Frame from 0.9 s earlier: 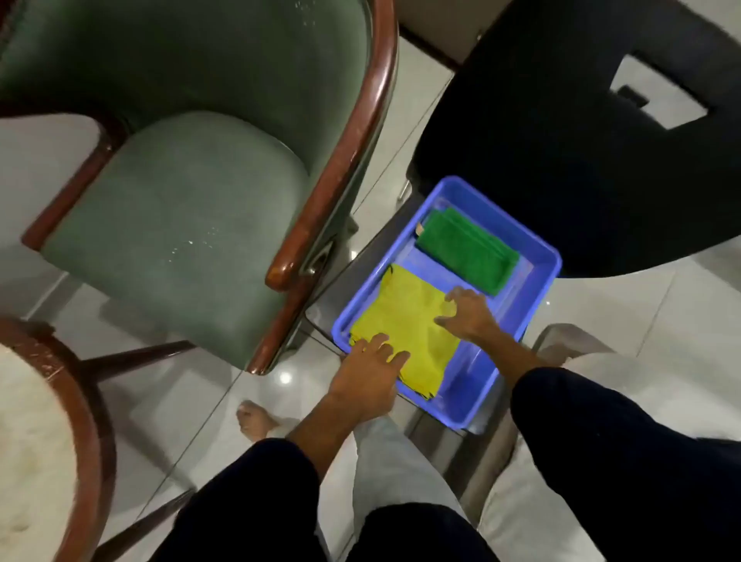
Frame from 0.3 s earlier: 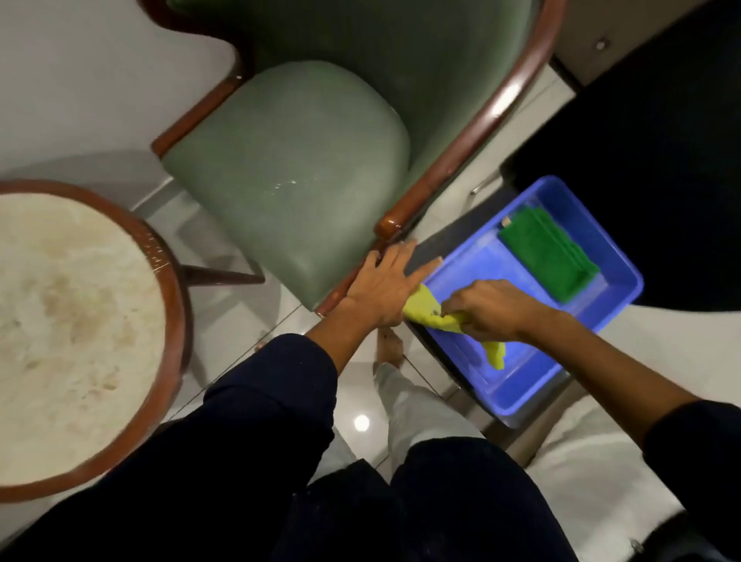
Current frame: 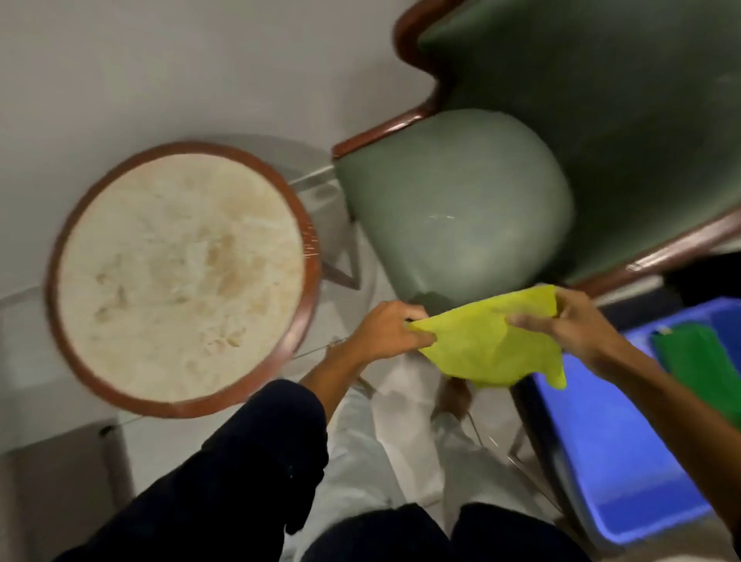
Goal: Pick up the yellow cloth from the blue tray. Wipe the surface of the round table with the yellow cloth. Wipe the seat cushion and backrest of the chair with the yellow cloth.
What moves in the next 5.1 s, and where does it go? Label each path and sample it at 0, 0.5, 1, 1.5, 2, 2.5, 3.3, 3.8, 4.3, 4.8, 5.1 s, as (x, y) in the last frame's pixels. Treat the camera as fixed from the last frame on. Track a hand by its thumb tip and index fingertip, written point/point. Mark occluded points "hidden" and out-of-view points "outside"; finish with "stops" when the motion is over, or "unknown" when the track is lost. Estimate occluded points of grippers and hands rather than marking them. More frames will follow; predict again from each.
yellow cloth: (492, 338) (286, 279) (279, 203) (268, 285) (364, 253) (434, 221) (410, 201) (515, 243) (443, 259) (680, 154) outside
left hand: (423, 337)/(415, 338) (252, 253)/(243, 251) (221, 258)/(202, 239) (247, 279)/(234, 275) (333, 245)/(329, 236) (389, 187)/(387, 168) (372, 155)/(378, 152) (397, 194)/(393, 176) (438, 224)/(446, 218) (670, 111)/(663, 101) (707, 23)/outside
right hand: (499, 320)/(502, 313) (303, 250)/(328, 227) (264, 202)/(282, 177) (262, 288)/(267, 264) (384, 249)/(392, 241) (402, 220)/(417, 196) (382, 194)/(402, 176) (497, 225)/(528, 221) (466, 247)/(482, 233) outside outside

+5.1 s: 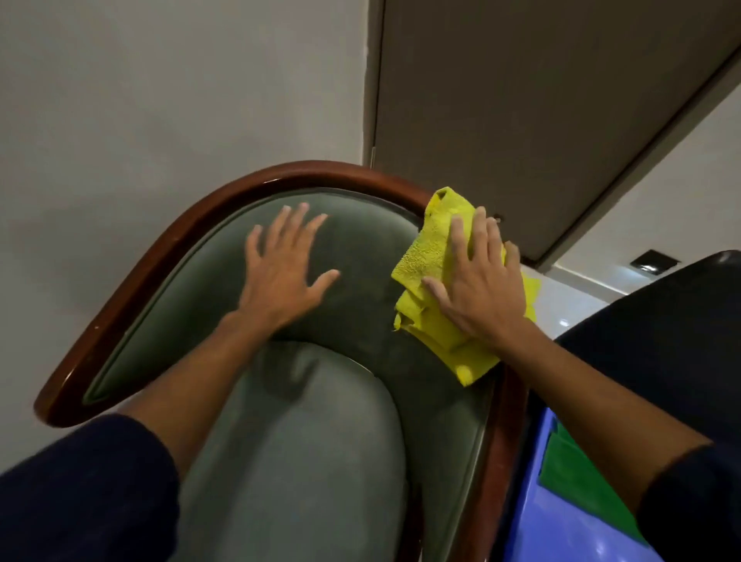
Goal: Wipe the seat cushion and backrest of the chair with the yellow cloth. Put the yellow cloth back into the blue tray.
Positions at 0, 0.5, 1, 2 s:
yellow cloth: (457, 287) (343, 220) (456, 320) outside
left hand: (338, 267)/(319, 208) (234, 268)/(208, 216) (229, 273)/(198, 220) outside
right hand: (431, 271)/(461, 216) (300, 253)/(291, 199) (424, 317)/(427, 268) outside

